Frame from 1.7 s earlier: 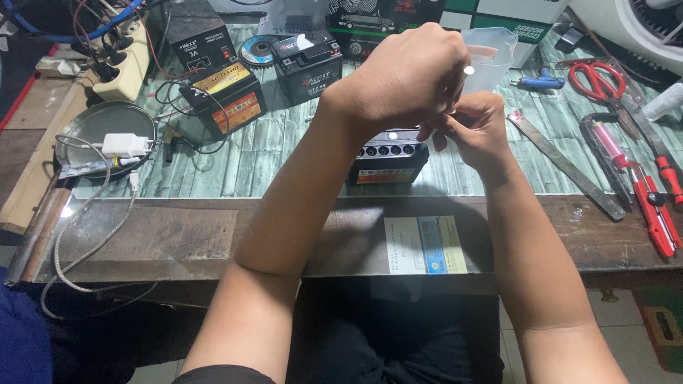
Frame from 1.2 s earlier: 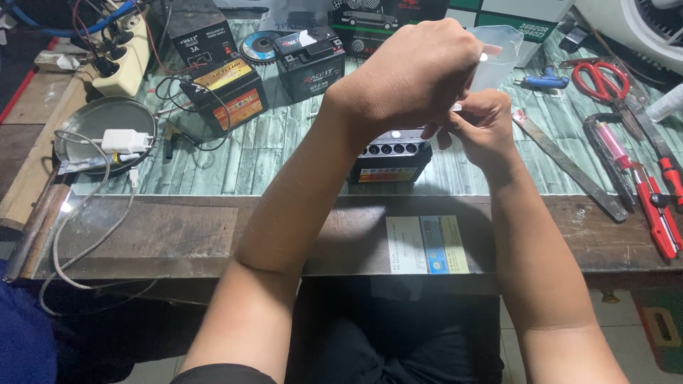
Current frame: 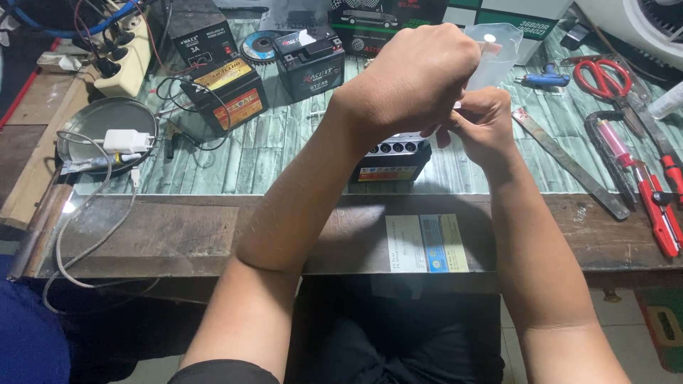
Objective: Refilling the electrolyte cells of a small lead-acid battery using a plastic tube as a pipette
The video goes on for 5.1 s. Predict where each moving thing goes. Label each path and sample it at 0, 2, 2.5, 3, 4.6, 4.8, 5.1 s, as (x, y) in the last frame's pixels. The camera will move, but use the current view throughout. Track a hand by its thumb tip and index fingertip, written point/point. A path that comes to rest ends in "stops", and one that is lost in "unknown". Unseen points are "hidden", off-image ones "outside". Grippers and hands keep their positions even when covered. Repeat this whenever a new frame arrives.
thin clear plastic syringe: (465, 85) hidden (553, 9) (536, 18) outside (518, 25) (458, 89)

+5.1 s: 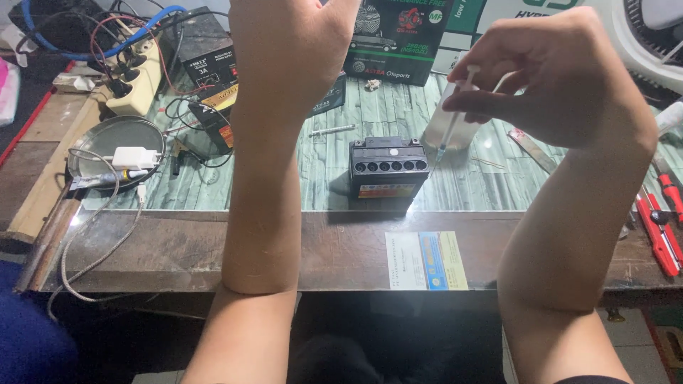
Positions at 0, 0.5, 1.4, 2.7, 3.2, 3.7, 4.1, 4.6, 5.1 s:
thin clear plastic syringe: (457, 112) (424, 106) (405, 135) stops
left hand: outside/(300, 9) (357, 15)/(317, 38) (383, 6)/(335, 31) (410, 146)/(399, 150) (411, 146)/(392, 154) (411, 148)/(389, 157) (412, 148)/(390, 158) (412, 149)/(384, 158) (412, 149)/(384, 158)
right hand: (442, 106)/(461, 88) (423, 105)/(428, 94) (405, 143)/(406, 128) (406, 132)/(431, 125) (405, 116)/(429, 119) (417, 107)/(443, 116) (423, 110)/(440, 120) (414, 110)/(442, 114) (417, 103)/(442, 110)

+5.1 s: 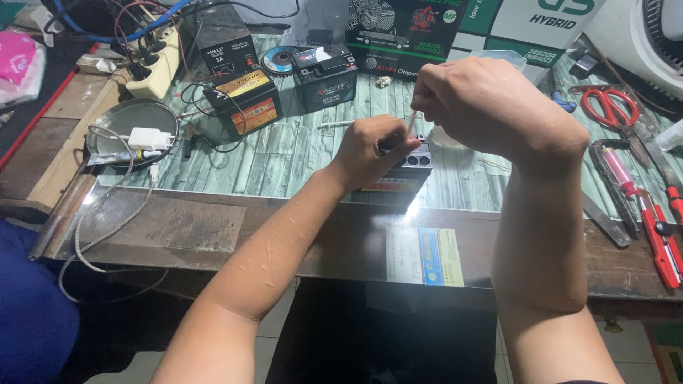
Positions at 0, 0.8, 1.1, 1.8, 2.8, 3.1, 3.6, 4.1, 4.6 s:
left hand: (418, 143)/(390, 152) (415, 143)/(416, 137) (414, 142)/(416, 137) (415, 143)/(413, 139) (415, 146)/(408, 142) (415, 146)/(409, 141) (414, 147)/(409, 142) (414, 147)/(409, 142) (414, 147)/(414, 139)
right hand: (425, 98)/(449, 106) (428, 104)/(446, 110) (423, 105)/(447, 110) (417, 116)/(443, 118) (418, 100)/(444, 111) (413, 100)/(440, 105) (416, 89)/(442, 102) (413, 91)/(445, 96) (409, 92)/(438, 99)

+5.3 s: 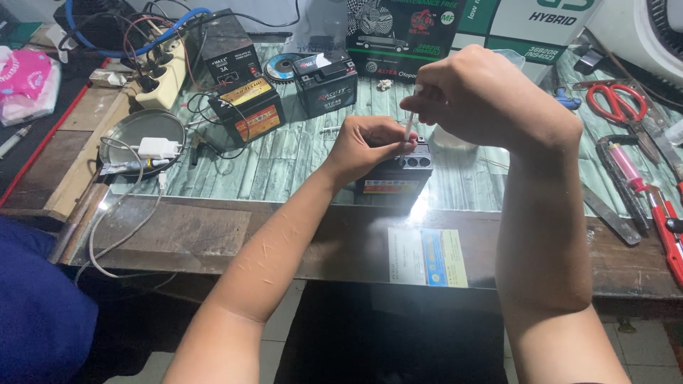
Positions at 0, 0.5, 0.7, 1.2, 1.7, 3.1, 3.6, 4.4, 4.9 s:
thin clear plastic syringe: (409, 126) (408, 122) (410, 122) (410, 119) (410, 119) (410, 116) (411, 112) (530, 32) (555, 24)
left hand: (413, 147)/(415, 138) (413, 148)/(414, 139) (414, 149)/(414, 140) (414, 150)/(414, 142) (413, 151)/(411, 143) (413, 152)/(411, 146) (413, 149)/(408, 150) (345, 96)/(345, 91) (368, 105)/(365, 107)
right hand: (405, 102)/(450, 107) (407, 92)/(450, 96) (409, 90)/(452, 95) (408, 83)/(457, 89) (414, 75)/(450, 83) (413, 65)/(461, 79) (404, 122)/(427, 103) (530, 6)/(528, 10) outside

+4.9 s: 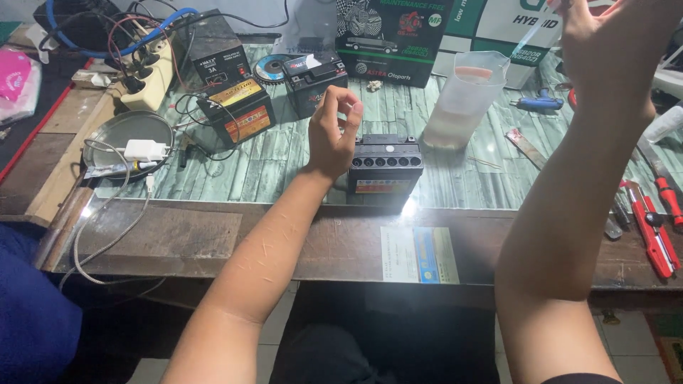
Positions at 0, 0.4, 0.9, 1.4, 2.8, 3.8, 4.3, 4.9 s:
thin clear plastic syringe: (537, 27) (528, 26) (523, 26) (520, 34) (516, 19) (376, 119) (359, 131) (360, 132)
left hand: (358, 105)/(355, 107) (359, 107)/(360, 115) (359, 108)/(360, 118) (360, 108)/(359, 121) (361, 105)/(359, 124) (355, 107)/(350, 121) (339, 119)/(347, 119) (369, 141)/(358, 144)
right hand: outside outside outside (544, 1)/(561, 2) (479, 16)/outside (372, 114)/(387, 94) (357, 135)/(364, 117) (356, 127)/(357, 122)

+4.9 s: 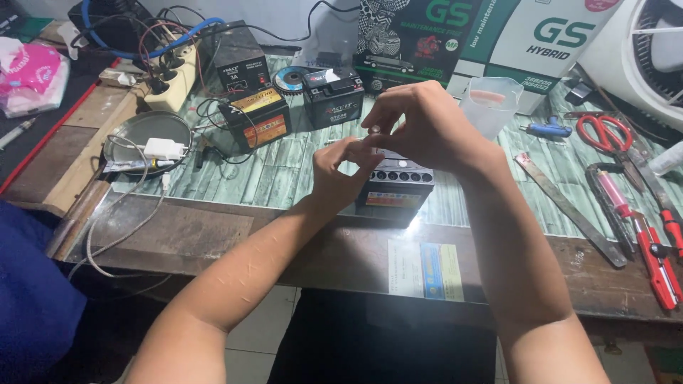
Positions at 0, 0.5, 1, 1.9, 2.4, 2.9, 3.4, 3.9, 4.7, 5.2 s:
left hand: (381, 153)/(370, 155) (380, 152)/(367, 159) (378, 153)/(365, 163) (379, 153)/(368, 163) (386, 165)/(376, 163) (380, 168)/(370, 172) (380, 160)/(372, 163) (378, 161)/(368, 164) stops
right hand: (370, 139)/(371, 134) (369, 133)/(373, 135) (371, 127)/(374, 135) (372, 124)/(374, 128) (379, 136)/(380, 133) (367, 128)/(374, 138) (363, 128)/(377, 134) (361, 124)/(372, 131) (360, 118)/(380, 124) (359, 116)/(377, 120)

